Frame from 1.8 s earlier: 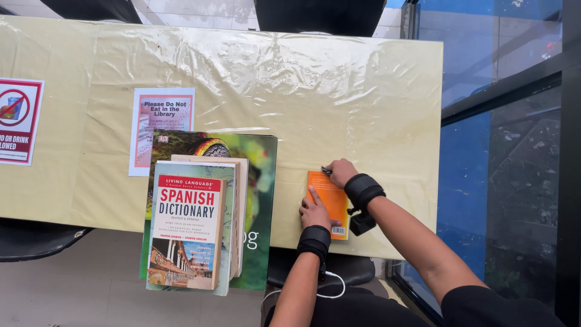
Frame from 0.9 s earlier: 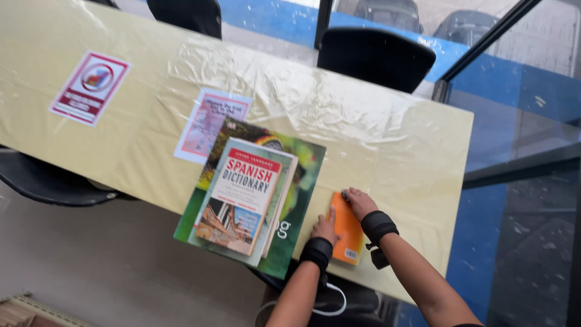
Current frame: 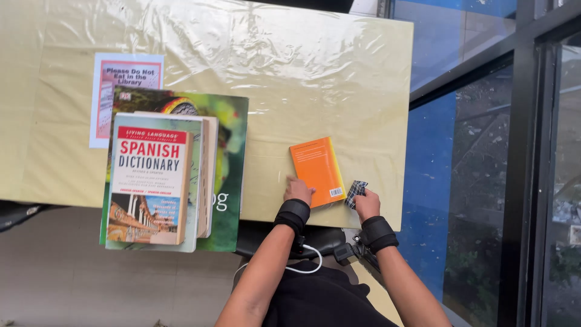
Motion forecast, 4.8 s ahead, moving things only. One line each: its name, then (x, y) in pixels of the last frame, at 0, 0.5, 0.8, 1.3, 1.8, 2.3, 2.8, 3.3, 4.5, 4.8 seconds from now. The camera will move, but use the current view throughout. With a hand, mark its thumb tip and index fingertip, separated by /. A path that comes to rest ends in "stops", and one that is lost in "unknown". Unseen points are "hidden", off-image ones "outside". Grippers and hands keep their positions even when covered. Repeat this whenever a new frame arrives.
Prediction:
small orange Physics book: (317, 172) (314, 175) (314, 177) (312, 176) (311, 177) (311, 176) (310, 175) (307, 186) (310, 192) (311, 188)
black and white plaid cloth: (356, 193) (336, 207) (322, 212) (330, 208) (332, 208) (331, 209) (347, 186) (317, 197) (288, 157) (287, 170)
left hand: (313, 187)/(290, 170) (311, 201)/(323, 169) (313, 203)/(322, 169) (313, 202)/(322, 169) (314, 203)/(322, 170) (314, 203)/(321, 170) (313, 200)/(322, 168) (302, 199)/(315, 172) (288, 162)/(286, 159) (290, 177)/(285, 166)
right hand: (355, 199)/(352, 195) (334, 211)/(332, 206) (320, 211)/(318, 208) (325, 209)/(324, 205) (330, 209)/(329, 206) (326, 210)/(326, 207) (346, 199)/(345, 185) (321, 207)/(312, 190) (314, 207)/(315, 174) (316, 201)/(315, 169)

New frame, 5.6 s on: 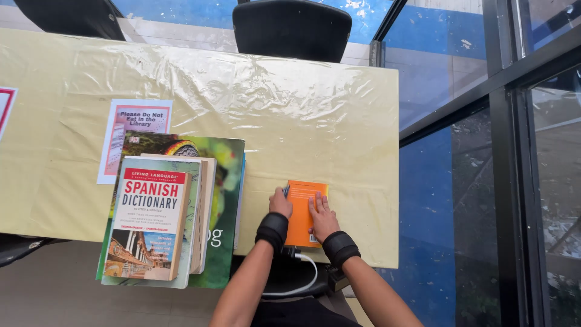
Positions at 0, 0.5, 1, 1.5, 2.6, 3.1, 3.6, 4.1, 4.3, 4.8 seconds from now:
small orange Physics book: (305, 213) (309, 212) (310, 216) (300, 252) (300, 252) (300, 252) (300, 252) (294, 238) (313, 238) (346, 252)
black and white plaid cloth: (285, 191) (283, 214) (276, 228) (284, 220) (289, 214) (305, 213) (320, 237) (339, 239) (347, 240) (356, 246)
left hand: (285, 198)/(283, 192) (282, 222)/(279, 216) (276, 230)/(273, 225) (276, 227)/(278, 200) (285, 216)/(286, 198) (296, 211)/(304, 203) (308, 227)/(313, 225) (321, 234)/(290, 207) (325, 240)/(303, 210) (323, 259)/(338, 226)
right hand: (313, 230)/(311, 197) (314, 230)/(313, 197) (313, 231)/(313, 197) (306, 219)/(310, 204) (299, 225)/(302, 204) (299, 230)/(299, 216) (317, 242)/(317, 233) (339, 241)/(340, 237) (345, 241)/(346, 237) (354, 247)/(356, 245)

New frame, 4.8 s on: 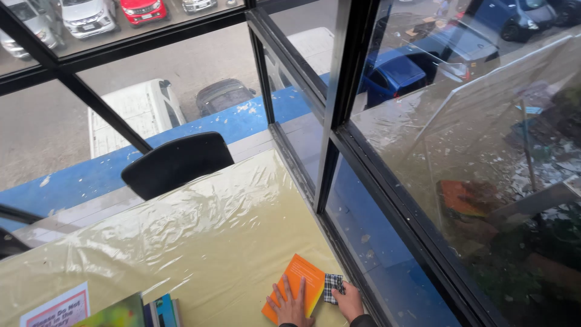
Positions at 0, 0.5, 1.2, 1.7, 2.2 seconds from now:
small orange Physics book: (295, 293) (293, 297) (284, 304) (271, 313) (281, 317)
black and white plaid cloth: (333, 288) (332, 290) (306, 291) (300, 298) hidden
left hand: (307, 318)/(306, 278) (309, 311)/(302, 275) (297, 293)/(288, 272) (277, 302)/(262, 295) (283, 317)/(275, 302)
right hand: (332, 289)/(333, 287) (331, 292)/(331, 289) (307, 291)/(302, 286) (300, 299)/(296, 294) unknown

